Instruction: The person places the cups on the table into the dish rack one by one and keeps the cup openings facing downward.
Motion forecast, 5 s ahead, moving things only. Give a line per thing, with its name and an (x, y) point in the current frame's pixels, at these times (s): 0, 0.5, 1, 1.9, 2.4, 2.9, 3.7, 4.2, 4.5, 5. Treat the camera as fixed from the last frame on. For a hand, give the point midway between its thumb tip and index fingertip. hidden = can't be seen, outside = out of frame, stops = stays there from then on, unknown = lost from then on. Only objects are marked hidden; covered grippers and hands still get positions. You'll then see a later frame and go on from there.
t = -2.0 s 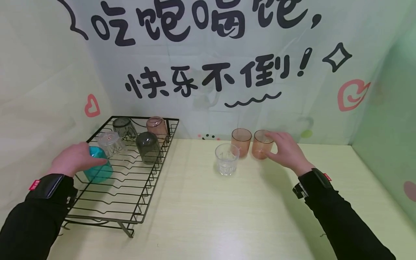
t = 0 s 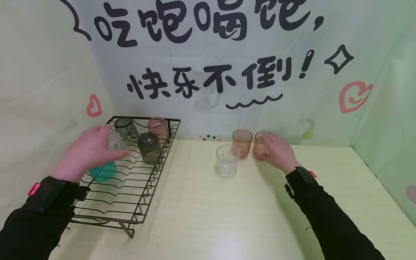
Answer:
tall translucent pink cup: (263, 146) (262, 145) (265, 147) (270, 150) (274, 150) (279, 148) (274, 140) (269, 139) (264, 137) (259, 137)
left hand: (123, 138) (135, 140) (146, 147) (161, 151) (167, 152) (169, 150) (173, 150) (180, 148) (185, 147) (193, 144)
right hand: (254, 146) (253, 146) (261, 150) (265, 155) (268, 156) (273, 155) (270, 152) (268, 152) (266, 151) (262, 152)

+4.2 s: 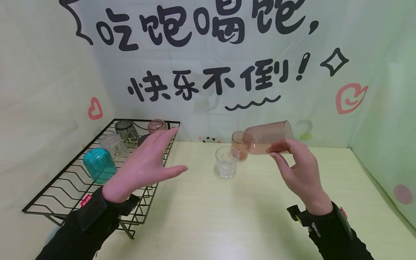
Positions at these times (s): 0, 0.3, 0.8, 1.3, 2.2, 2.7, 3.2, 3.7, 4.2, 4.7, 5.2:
tall translucent pink cup: (267, 138) (263, 136) (257, 136) (250, 139) (234, 148) (230, 149) (230, 150) (227, 148) (220, 146) (212, 145) (205, 143)
left hand: (180, 148) (186, 147) (193, 144) (201, 144) (217, 149) (218, 149) (217, 149) (214, 148) (208, 145) (201, 143) (193, 141)
right hand: (267, 151) (265, 150) (261, 150) (253, 154) (242, 162) (238, 164) (237, 163) (241, 158) (247, 159) stops

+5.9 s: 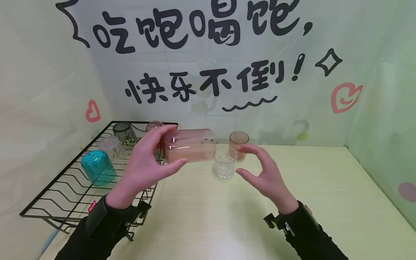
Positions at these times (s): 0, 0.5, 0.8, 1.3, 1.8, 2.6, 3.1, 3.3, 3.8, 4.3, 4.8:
tall translucent pink cup: (189, 146) (177, 149) (167, 148) (153, 153) (140, 156) (132, 161) (132, 166) (133, 168) (135, 171) stops
left hand: (179, 145) (169, 146) (162, 145) (151, 150) (140, 157) (128, 161) (128, 166) (131, 164) (135, 165) (136, 170) (138, 170)
right hand: (235, 158) (230, 160) (229, 160) (227, 161) (227, 161) (226, 161) (225, 160) (225, 160) (222, 162) stops

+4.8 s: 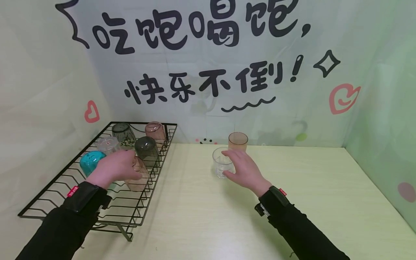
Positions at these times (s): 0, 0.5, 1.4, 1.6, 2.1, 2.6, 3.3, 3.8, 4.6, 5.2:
left hand: (137, 171) (139, 167) (139, 157) (138, 156) (140, 154) (144, 156) (152, 153) (157, 153) (167, 155) (171, 155)
right hand: (220, 161) (219, 162) (218, 164) (218, 164) (218, 164) (218, 165) (218, 164) (219, 166) (223, 168) (225, 171)

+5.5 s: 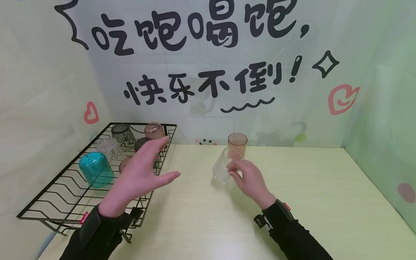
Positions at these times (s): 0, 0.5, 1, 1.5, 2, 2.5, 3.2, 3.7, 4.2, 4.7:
clear faceted glass: (225, 165) (226, 158) (228, 151) (230, 148) (227, 151) (222, 154) (218, 157) (218, 158) (217, 157) (213, 156)
left hand: (172, 155) (179, 153) (186, 154) (193, 154) (199, 154) (202, 155) (207, 157) (207, 157) (205, 157) (201, 156)
right hand: (225, 170) (229, 163) (234, 158) (236, 156) (233, 161) (228, 167) (225, 171) (226, 172) (225, 170) (230, 163)

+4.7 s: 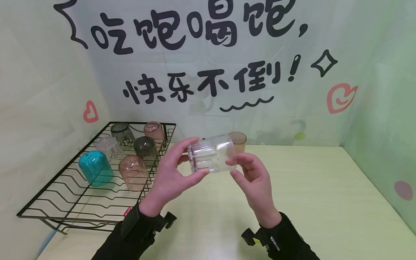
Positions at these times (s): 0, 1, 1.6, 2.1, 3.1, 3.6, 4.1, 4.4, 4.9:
clear faceted glass: (212, 155) (183, 153) (166, 156) (152, 158) (124, 167) (114, 178) (100, 186) (92, 189) (87, 190)
left hand: (201, 154) (173, 151) (158, 153) (145, 155) (119, 162) (111, 172) (99, 179) (95, 183) (87, 182)
right hand: (229, 162) (240, 158) (242, 159) (245, 158) stops

